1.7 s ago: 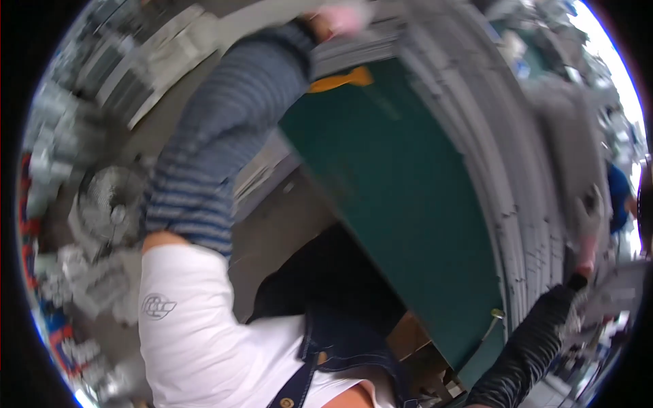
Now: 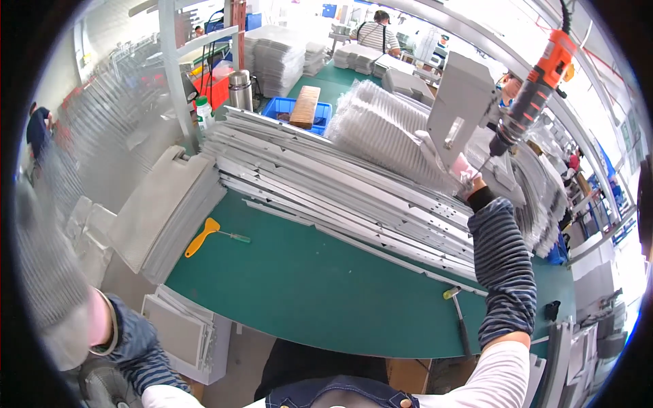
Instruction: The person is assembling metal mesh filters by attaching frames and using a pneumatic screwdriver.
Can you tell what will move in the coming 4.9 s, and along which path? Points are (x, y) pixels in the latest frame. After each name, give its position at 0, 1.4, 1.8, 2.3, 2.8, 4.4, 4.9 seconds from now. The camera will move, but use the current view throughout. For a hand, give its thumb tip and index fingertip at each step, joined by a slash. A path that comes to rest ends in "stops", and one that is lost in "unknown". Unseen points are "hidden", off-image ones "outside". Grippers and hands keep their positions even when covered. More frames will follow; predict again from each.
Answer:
notched metal mesh sheet: (71, 194) (359, 305) (355, 313) (348, 312) (347, 309) (346, 302) (344, 353)
notched metal mesh sheet: (388, 133) (464, 333) (361, 315) hidden hidden hidden hidden
notched metal mesh sheet: hidden (517, 397) (517, 397) (517, 397) (515, 398) (346, 302) hidden
left hand: (53, 244)/(30, 168) (343, 242)/(355, 230) (334, 238)/(341, 226) (324, 238)/(334, 235) (333, 249)/(338, 229) (313, 228)/(324, 220) (329, 297)/(337, 275)
right hand: (415, 161)/(414, 141) (535, 345)/(531, 339) (388, 326)/(387, 310) (393, 341)/(389, 327) (512, 405)/(527, 402) (384, 323)/(399, 306) (366, 402)/(368, 392)

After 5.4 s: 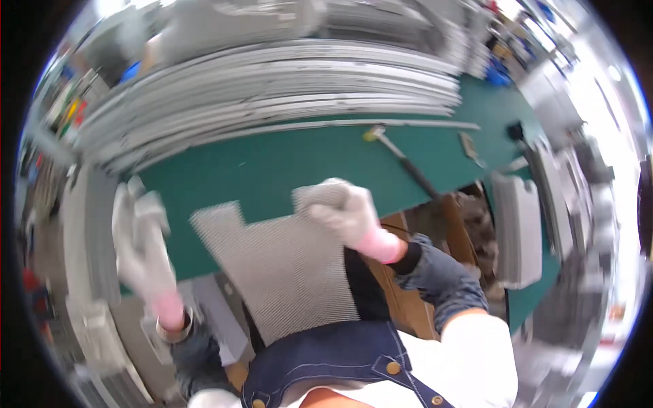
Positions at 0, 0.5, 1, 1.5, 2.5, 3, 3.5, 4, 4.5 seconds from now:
notched metal mesh sheet: (286, 267) (313, 254) (299, 260) (292, 258) (274, 261) (279, 252) (283, 254) (284, 260) (277, 251)
small gray latch plate: (468, 146) (470, 140) (396, 113) (265, 157) (264, 179) (260, 171) (266, 187) (272, 203) (289, 183)
aluminum frame strip: (321, 124) (321, 124) (321, 124) (321, 124) (321, 124) (321, 124) (321, 124) (321, 124) (289, 128)
left hand: (158, 222)/(152, 194) (278, 207)/(278, 199) (267, 209)/(270, 183) (273, 213)/(283, 180) (237, 177)/(231, 162) (240, 195)/(244, 189) (242, 191)/(246, 180) (253, 196)/(256, 191) (225, 211)/(233, 198)
right hand: (308, 210)/(306, 201) (465, 143)/(471, 140) (384, 134)/(383, 108) (267, 162)/(272, 159) (276, 176)/(269, 173) (270, 170)/(263, 166) (277, 190)/(265, 189) (289, 225)/(285, 209) (336, 122)/(334, 115)

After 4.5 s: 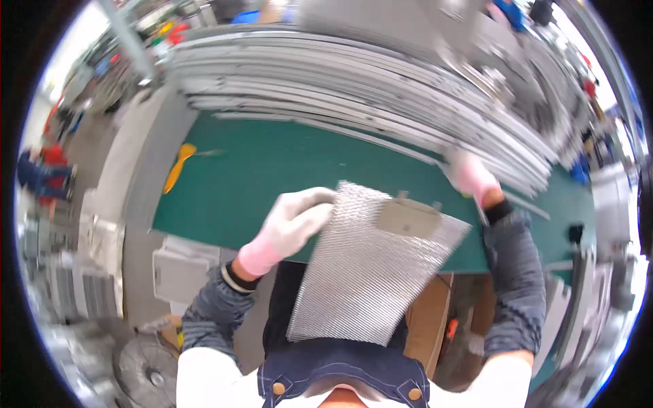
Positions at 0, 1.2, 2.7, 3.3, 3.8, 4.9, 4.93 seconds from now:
notched metal mesh sheet: (362, 270) (350, 294) (366, 314) (375, 278) (347, 174) (328, 315) (331, 317)
small gray latch plate: (408, 217) (399, 243) (423, 257) (432, 221) outside (237, 307) (239, 307)
aluminum frame strip: (393, 146) (337, 190) (353, 171) (385, 156) outside (352, 254) (360, 258)
left hand: (330, 210)/(340, 200) (329, 232)/(344, 195) (311, 269)/(291, 244) (326, 294)/(324, 288) (217, 187)/(224, 199) (302, 283)/(299, 261) (314, 284)/(310, 264)
right hand: (446, 167)/(447, 159) (412, 230)/(398, 218) (429, 253)/(416, 220) (440, 215)/(434, 178) (506, 14)/(500, 20) (405, 290)/(397, 275) (404, 292)/(396, 277)

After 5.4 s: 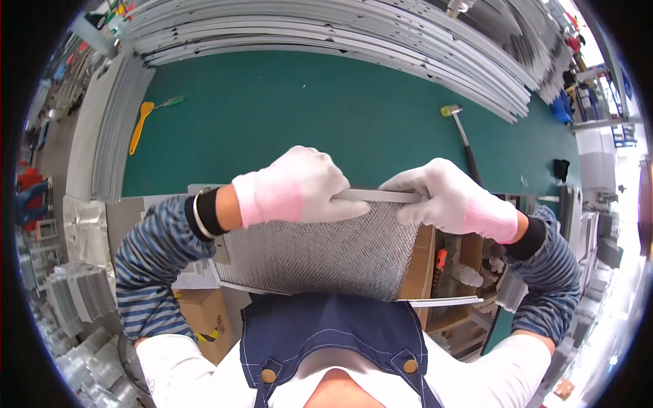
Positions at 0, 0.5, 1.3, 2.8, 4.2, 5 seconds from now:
notched metal mesh sheet: (321, 250) (334, 253) (281, 104) (332, 235) (448, 54) (311, 209)
small gray latch plate: hidden hidden (128, 74) hidden (400, 156) hidden
aluminum frame strip: (372, 196) (388, 213) (262, 194) (258, 167) (284, 100) (236, 73)
left hand: (353, 214)/(322, 201) (382, 232)/(351, 218) (230, 170)/(228, 168) (262, 224)/(256, 194) (221, 30)/outside (243, 114)/(238, 26)
right hand: (404, 221)/(387, 195) (407, 239)/(397, 215) (438, 141)/(437, 127) (328, 191)/(320, 171) (461, 151)/(460, 124) (403, 119)/(397, 117)

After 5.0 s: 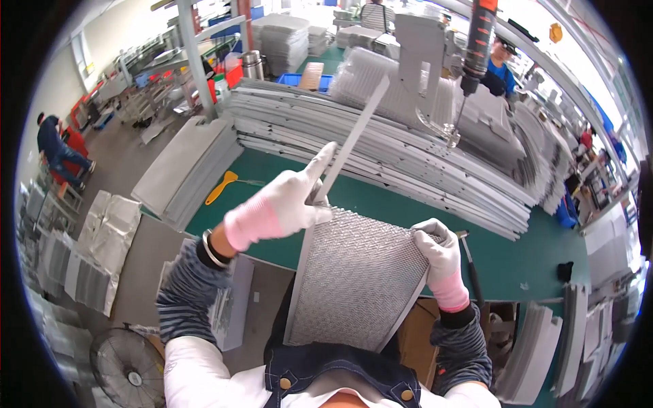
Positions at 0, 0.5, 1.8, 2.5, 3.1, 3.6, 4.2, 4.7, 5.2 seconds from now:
notched metal mesh sheet: (352, 280) (356, 288) (345, 295) (339, 289) (380, 270) (331, 174) stops
small gray latch plate: hidden hidden hidden hidden hidden (303, 159) (292, 149) (305, 147) (299, 146)
aluminum frame strip: (326, 189) (405, 236) (392, 252) (391, 236) (414, 212) (332, 151) (331, 156) (339, 155) (334, 154)
yellow-tipped mallet: (470, 263) (470, 263) (470, 263) (470, 263) (470, 263) (470, 263) (469, 256) (451, 212) (451, 241)
left hand: (328, 214)/(333, 160) (383, 249)/(388, 238) (367, 278)/(364, 250) (367, 267)/(358, 231) (317, 313)/(312, 318) (404, 229)/(405, 196) (405, 214)/(391, 198) stops
right hand: (415, 234)/(412, 233) (409, 260)/(438, 225) (403, 261)/(411, 244) (392, 249)/(407, 231) (458, 237)/(449, 227) (425, 223)/(426, 229) (461, 246)/(465, 243) (446, 191)/(440, 186) (437, 231)/(433, 225)

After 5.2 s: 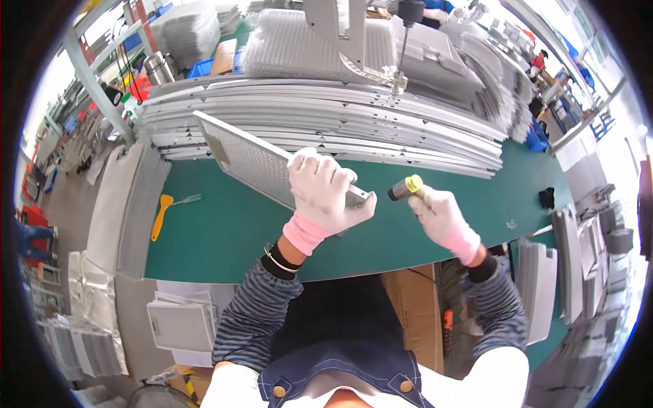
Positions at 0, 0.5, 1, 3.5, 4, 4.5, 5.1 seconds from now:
notched metal mesh sheet: (263, 168) (270, 165) (263, 163) (284, 255) (302, 227) (356, 277) (359, 272)
small gray latch plate: (218, 149) (225, 147) (217, 149) (236, 203) (300, 175) (357, 259) (357, 256)
aluminum frame strip: (263, 144) (270, 138) (259, 136) (310, 216) (338, 135) (373, 245) (373, 243)
yellow-tipped mallet: (428, 206) (433, 227) stops
orange power screwdriver with screw feeder: (410, 10) outside (431, 32) hidden hidden hidden (363, 146)
left hand: (365, 191)/(350, 178) (370, 189)/(356, 184) (371, 192)/(377, 172) (225, 211)/(211, 200) (238, 193)/(229, 170) (332, 259)/(324, 243) (342, 254)/(341, 235)
right hand: (411, 201)/(405, 195) outside outside unknown

